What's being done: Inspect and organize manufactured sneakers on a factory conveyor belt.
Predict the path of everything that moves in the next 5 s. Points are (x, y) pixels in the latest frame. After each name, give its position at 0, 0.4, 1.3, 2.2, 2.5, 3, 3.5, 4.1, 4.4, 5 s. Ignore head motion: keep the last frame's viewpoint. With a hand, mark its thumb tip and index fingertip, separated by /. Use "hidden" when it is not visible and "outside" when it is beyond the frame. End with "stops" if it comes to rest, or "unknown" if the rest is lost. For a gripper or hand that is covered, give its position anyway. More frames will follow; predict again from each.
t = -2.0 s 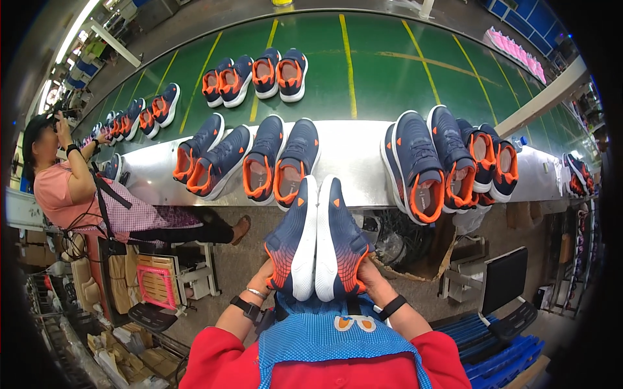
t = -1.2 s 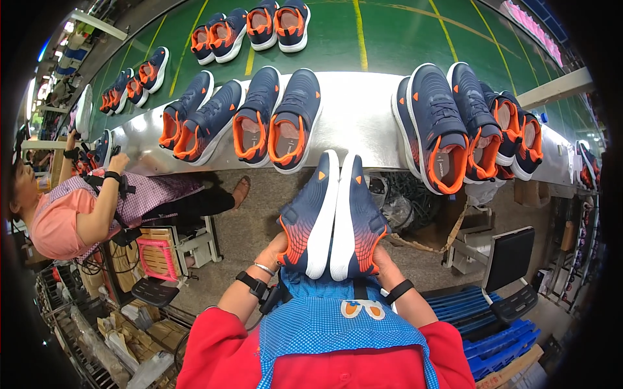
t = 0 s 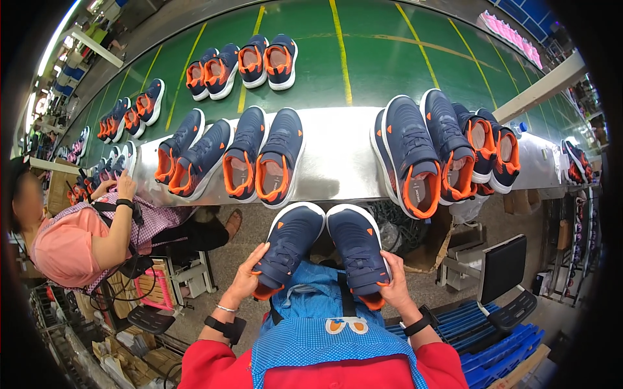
navy and orange sneaker: (289, 248) (296, 247) (303, 250) (280, 260) (277, 249) (320, 168) (322, 153) (320, 146) stops
navy and orange sneaker: (358, 253) (359, 251) (354, 247) (342, 245) (338, 238) (364, 176) (354, 165) stops
navy and orange sneaker: (412, 156) (412, 156) (412, 156) (412, 156) (412, 156) (412, 156) (412, 156) (412, 156) (412, 156) (396, 170)
left hand: (262, 272)/(269, 246) (273, 276)/(277, 247) (276, 259)/(286, 239) (257, 252)/(276, 251) (242, 246)/(275, 241) (288, 162)/(318, 164) (307, 170)/(300, 165) (336, 212)/(322, 174) (359, 230)/(369, 210) (362, 195)/(353, 184)
right hand: (374, 279)/(383, 252) (361, 286)/(385, 249) (372, 263)/(355, 249) (371, 244)/(356, 240) (366, 232)/(343, 239) (380, 188)/(360, 186) (363, 203)/(362, 200) (363, 207)/(362, 202) (367, 235)/(376, 229) (418, 215)/(419, 203)

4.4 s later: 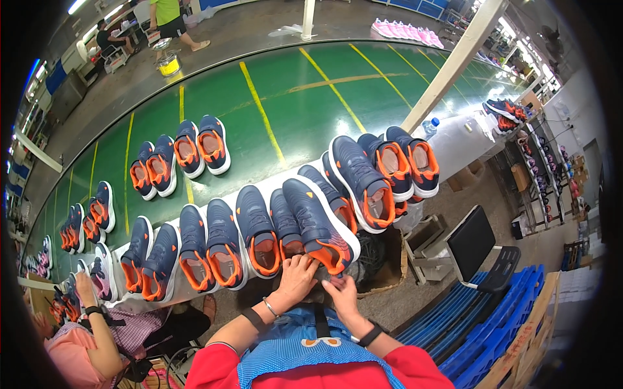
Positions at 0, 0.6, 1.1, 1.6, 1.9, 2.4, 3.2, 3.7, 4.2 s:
navy and orange sneaker: (319, 224) (323, 225) (307, 205) (335, 199) stops
navy and orange sneaker: (329, 194) (329, 194) (328, 198) (330, 225) (330, 238) (319, 216) stops
navy and orange sneaker: (195, 247) (195, 247) (195, 247) (195, 247) (195, 247) (195, 247) (209, 252) (188, 272) (200, 275)
navy and orange sneaker: (225, 243) (225, 243) (225, 243) (225, 243) (225, 243) (225, 243) (227, 245) (218, 255) (235, 262)
left hand: (315, 280)/(317, 261) (306, 251)/(295, 244) (280, 229)/(273, 224) (319, 205)/(312, 196) (331, 202)/(319, 191) (320, 246)/(308, 227) (202, 276)/(200, 268) (188, 303)/(186, 289) (198, 305)/(200, 290)
right hand: (324, 282)/(331, 273) (361, 247)/(358, 237) (334, 242)/(334, 233) (340, 250)/(343, 235) (346, 250)/(351, 237) (338, 267)/(340, 258) (240, 275)/(253, 250) (244, 270)/(242, 262) (259, 296)/(253, 278)

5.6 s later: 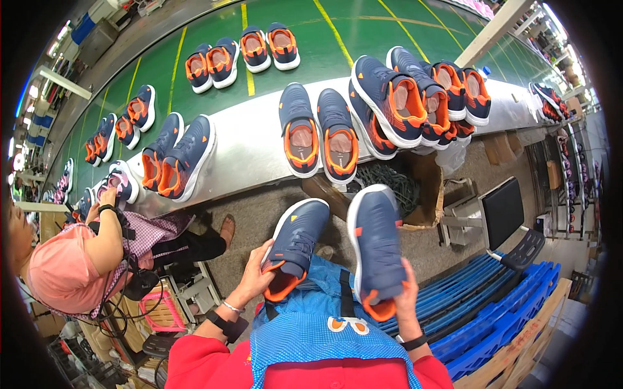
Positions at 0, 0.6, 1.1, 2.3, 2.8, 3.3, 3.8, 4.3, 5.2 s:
navy and orange sneaker: (294, 246) (329, 241) (343, 238) (327, 248) (330, 245) (334, 253) (333, 242) (333, 228) (333, 229)
navy and orange sneaker: (377, 249) (412, 267) (382, 258) (368, 262) (371, 264) (372, 267) (382, 261) (375, 249) (383, 249)
left hand: (274, 272)/(272, 241) (299, 265)/(303, 235) (315, 272)/(313, 232) (304, 279)/(300, 238) (319, 257)/(305, 227) (323, 242)/(325, 247) unknown
right hand: (388, 283)/(400, 258) (404, 301)/(425, 279) (364, 296)/(395, 273) (356, 294)/(394, 269) (377, 268)/(384, 259) (391, 261)/(376, 260) (379, 285)/(373, 274) (358, 275)/(357, 264) (373, 309)/(378, 300)

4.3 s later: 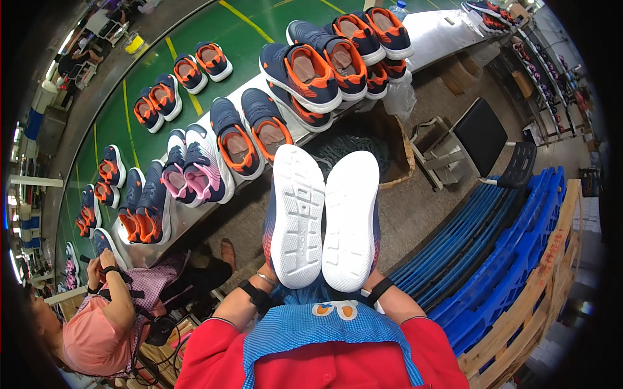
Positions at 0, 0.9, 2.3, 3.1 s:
navy and orange sneaker: (295, 216) (291, 217) (222, 125) (203, 127)
navy and orange sneaker: (351, 221) (366, 217) (269, 106) (231, 96)
left hand: (317, 235)/(327, 230) (314, 251)/(325, 246) (251, 156)/(231, 143) (221, 218)/(214, 197)
right hand: (345, 251)/(342, 241) (378, 279)/(381, 269) (289, 112)/(303, 96) (242, 157)/(239, 143)

